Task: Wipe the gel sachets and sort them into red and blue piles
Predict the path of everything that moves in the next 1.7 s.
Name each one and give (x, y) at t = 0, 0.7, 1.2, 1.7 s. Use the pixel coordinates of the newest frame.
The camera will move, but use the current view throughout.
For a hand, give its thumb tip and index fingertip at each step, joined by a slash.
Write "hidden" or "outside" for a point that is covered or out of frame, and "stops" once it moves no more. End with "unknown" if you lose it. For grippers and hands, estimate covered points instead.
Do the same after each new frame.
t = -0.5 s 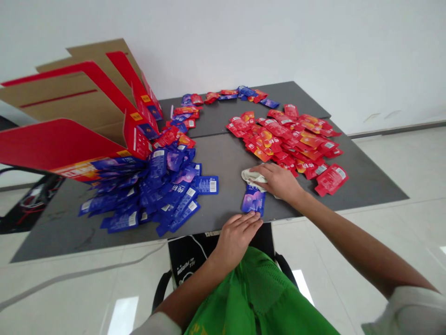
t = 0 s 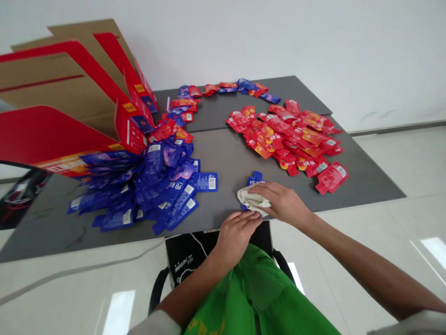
white wiping cloth: (252, 198) (254, 194) (303, 187) (306, 207)
blue gel sachet: (254, 185) (253, 192) (260, 192) (259, 191)
left hand: (257, 224)/(264, 222) (256, 222)/(264, 222) (265, 193)/(262, 184) (267, 195)/(249, 174)
right hand: (254, 205)/(249, 193) (254, 200)/(249, 187) (298, 183)/(303, 173) (302, 199)/(305, 189)

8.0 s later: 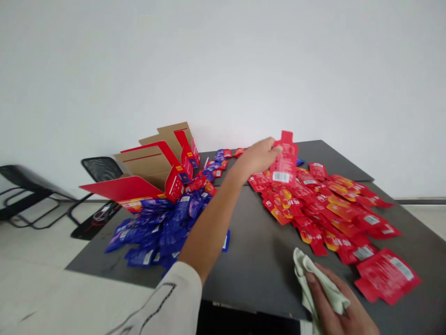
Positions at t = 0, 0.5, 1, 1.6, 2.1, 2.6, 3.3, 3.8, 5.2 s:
white wiping cloth: (317, 288) (321, 288) (319, 288) (250, 282) (277, 239) (271, 243) (276, 239) (261, 266) (330, 296)
red gel sachet: (284, 160) (261, 276) (266, 274) (268, 261) (263, 272) (262, 272) (262, 272) (259, 276) (273, 251)
left hand: (281, 146)/(276, 154) (262, 257)/(261, 264) (265, 286)/(265, 261) (256, 327)/(266, 314) (251, 319)/(265, 313) (253, 317)/(266, 313) (252, 315)/(265, 313) (252, 314)/(265, 313) (280, 254)/(282, 253)
right hand: (310, 284)/(315, 267) (316, 277)/(321, 265) (312, 274)/(320, 265) (253, 285)/(248, 266) (274, 242)/(276, 227) (271, 246)/(271, 232) (274, 243)/(275, 229) (260, 273)/(258, 254) (322, 284)/(330, 273)

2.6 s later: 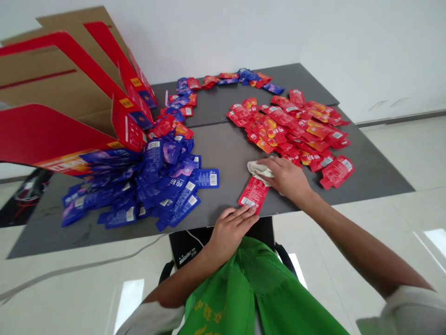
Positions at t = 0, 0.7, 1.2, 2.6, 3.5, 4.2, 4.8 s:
white wiping cloth: (260, 170) (264, 166) (253, 189) (306, 194) (303, 207) (258, 190) (255, 195)
red gel sachet: (254, 194) (255, 193) (251, 197) (268, 173) (271, 194) (255, 191) (258, 190)
left hand: (250, 223)/(259, 218) (250, 222)/(259, 218) (249, 222)/(258, 218) (274, 174)/(275, 173) (267, 230)/(273, 223) (257, 223)/(260, 222) (256, 221)/(260, 222)
right hand: (261, 172)/(259, 161) (263, 169)/(264, 157) (253, 194)/(250, 181) (304, 187)/(306, 179) (296, 199)/(293, 191) (265, 193)/(257, 183) (263, 197)/(252, 187)

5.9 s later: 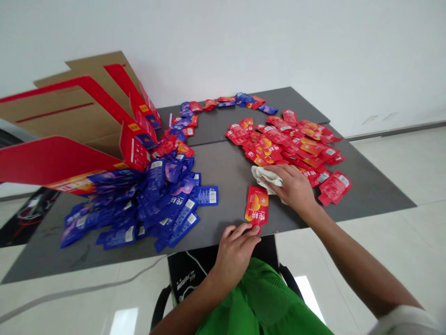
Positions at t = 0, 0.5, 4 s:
white wiping cloth: (266, 178) (292, 200) (292, 203)
left hand: (259, 238)/(262, 236) (274, 225)/(262, 205) unknown
right hand: (266, 181)/(265, 169) (287, 197)/(290, 187) (288, 196)/(287, 190)

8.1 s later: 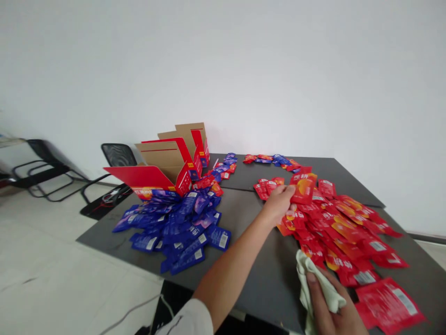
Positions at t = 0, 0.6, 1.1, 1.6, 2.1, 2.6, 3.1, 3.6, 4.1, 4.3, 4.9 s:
white wiping cloth: (315, 287) (318, 294) (317, 292) (310, 287) (263, 271) (256, 268) (262, 254) (254, 240) (253, 275) (258, 244) (302, 294)
red gel sachet: (303, 186) (261, 263) (257, 269) (257, 271) (256, 268) (256, 262) (258, 273) (258, 272) (257, 265) (259, 271) (260, 271)
left hand: (296, 185)/(295, 193) (260, 263)/(255, 264) (251, 272)/(249, 255) (262, 325)/(269, 310) (258, 320)/(265, 312) (259, 318)/(264, 310) (259, 318)/(264, 311) (259, 319)/(264, 311) (258, 318)/(264, 312) (259, 319)/(264, 313) (265, 255)/(256, 240)
right hand: (311, 281)/(315, 271) (311, 277)/(318, 269) (311, 276)/(319, 271) (303, 274)/(309, 265) (265, 278)/(262, 259) (259, 279)/(251, 264) (263, 263)/(257, 245) (254, 244)/(252, 231) (254, 280)/(250, 261) (257, 247)/(256, 235) (296, 286)/(302, 273)

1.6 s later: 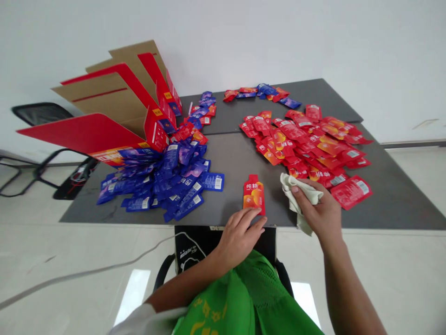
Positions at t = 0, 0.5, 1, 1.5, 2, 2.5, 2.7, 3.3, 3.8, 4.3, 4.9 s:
white wiping cloth: (298, 196) (259, 196) (252, 196) (257, 184) (247, 175) (250, 201) (251, 178) (292, 203) (296, 206) (296, 206) (254, 204)
left hand: (262, 230)/(266, 220) (258, 227)/(262, 222) (258, 226)/(262, 221) (258, 226)/(261, 221) (258, 227)/(261, 221) (257, 227)/(261, 222) (258, 227)/(262, 222) (259, 184)/(250, 175) (260, 185)/(256, 182) (252, 212)/(260, 211) (258, 232)/(264, 225)
right hand: (294, 189)/(298, 182) (262, 200)/(258, 187) (256, 203)/(248, 194) (259, 190)/(252, 177) (248, 179)/(245, 169) (252, 204)/(246, 192) (250, 180)/(249, 171) (288, 199)/(292, 189) (293, 201)/(297, 193) (293, 200)/(297, 194) (259, 209)/(250, 199)

